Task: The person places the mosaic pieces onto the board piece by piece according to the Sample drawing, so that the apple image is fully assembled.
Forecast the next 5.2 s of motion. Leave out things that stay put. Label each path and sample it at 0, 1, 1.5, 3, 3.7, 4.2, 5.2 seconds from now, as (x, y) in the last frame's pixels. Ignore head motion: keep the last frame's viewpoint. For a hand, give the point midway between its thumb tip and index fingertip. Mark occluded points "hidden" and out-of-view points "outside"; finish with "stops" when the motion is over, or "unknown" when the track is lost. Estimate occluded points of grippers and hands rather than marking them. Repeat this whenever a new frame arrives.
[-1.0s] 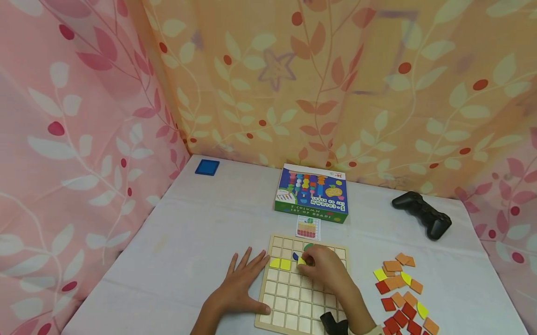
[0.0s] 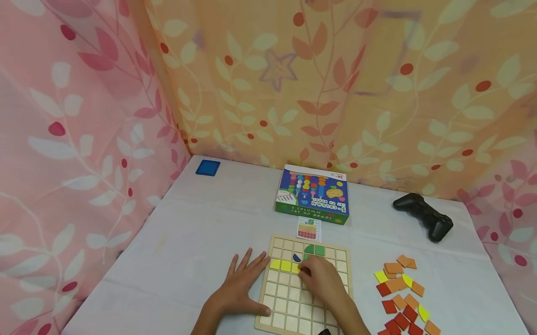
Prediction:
yellow square tile: (408, 280) (408, 278) (408, 277) (384, 265) (352, 257) (333, 262) (310, 267)
right hand: (298, 275) (379, 273) (398, 272) (386, 266) (354, 258) (334, 261) (309, 268)

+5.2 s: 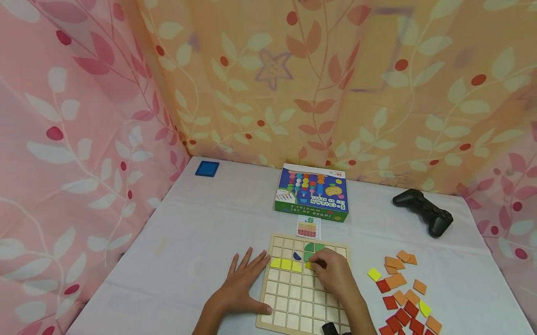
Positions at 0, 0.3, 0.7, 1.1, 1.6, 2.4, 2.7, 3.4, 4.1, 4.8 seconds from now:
yellow square tile: (374, 274) (374, 274) (374, 274) (374, 274) (370, 272) (365, 268) (349, 266) (318, 269) stops
right hand: (309, 267) (307, 268) (303, 274) (312, 274) (369, 270) (365, 272) (348, 270) (315, 273) (321, 276) (394, 320)

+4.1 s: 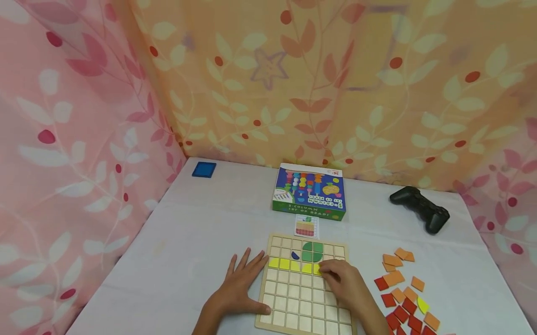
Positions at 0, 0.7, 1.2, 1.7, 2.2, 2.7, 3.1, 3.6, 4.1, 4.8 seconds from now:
yellow rounded tile: (423, 305) (424, 306) (419, 293) (413, 266) (409, 255) (406, 251) (405, 250) (405, 248) (402, 249) (357, 258)
pile of red and orange tiles: (403, 294) (402, 295) (403, 292) (397, 276) (385, 263) stops
right hand: (319, 275) (393, 318) (391, 311) (385, 284) (372, 269) (389, 259) (401, 258) (408, 253) (402, 252) (357, 258)

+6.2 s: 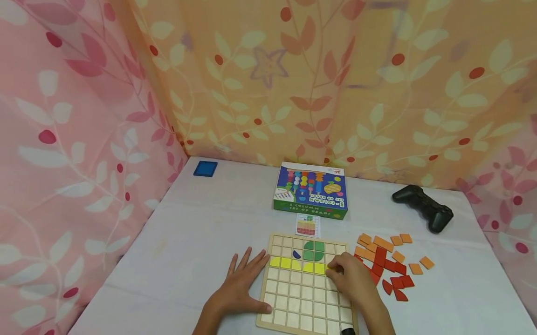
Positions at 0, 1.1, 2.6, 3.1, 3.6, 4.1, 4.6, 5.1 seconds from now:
orange square tile: (365, 239) (365, 238) (277, 268) (273, 274) stops
right hand: (325, 273) (365, 244) (274, 270) (270, 276) (269, 275) (308, 253) (362, 246) (361, 245)

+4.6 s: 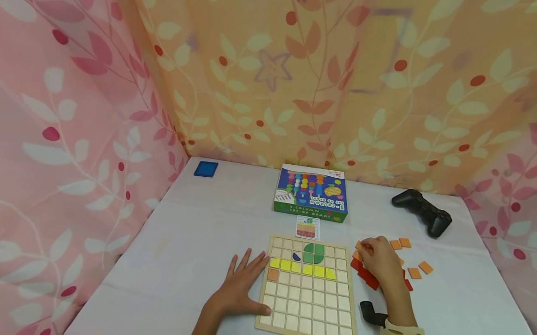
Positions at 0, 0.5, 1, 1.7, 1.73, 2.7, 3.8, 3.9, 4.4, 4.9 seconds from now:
orange square tile: (360, 246) (360, 247) (358, 248) (343, 251) (341, 252) (287, 270) (285, 276) stops
right hand: (361, 249) (361, 248) (360, 248) (345, 250) (343, 250) (287, 270) (347, 254) (354, 256) stops

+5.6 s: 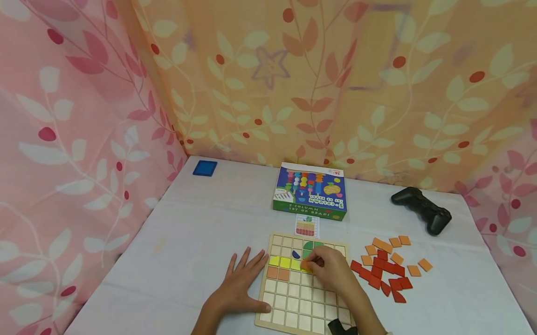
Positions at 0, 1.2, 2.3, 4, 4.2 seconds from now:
orange square tile: (305, 265) (295, 277) stops
orange square tile: (367, 261) hidden (363, 257) (307, 279) (307, 279)
right hand: (306, 266) (363, 259) (362, 255) (379, 250) (375, 251)

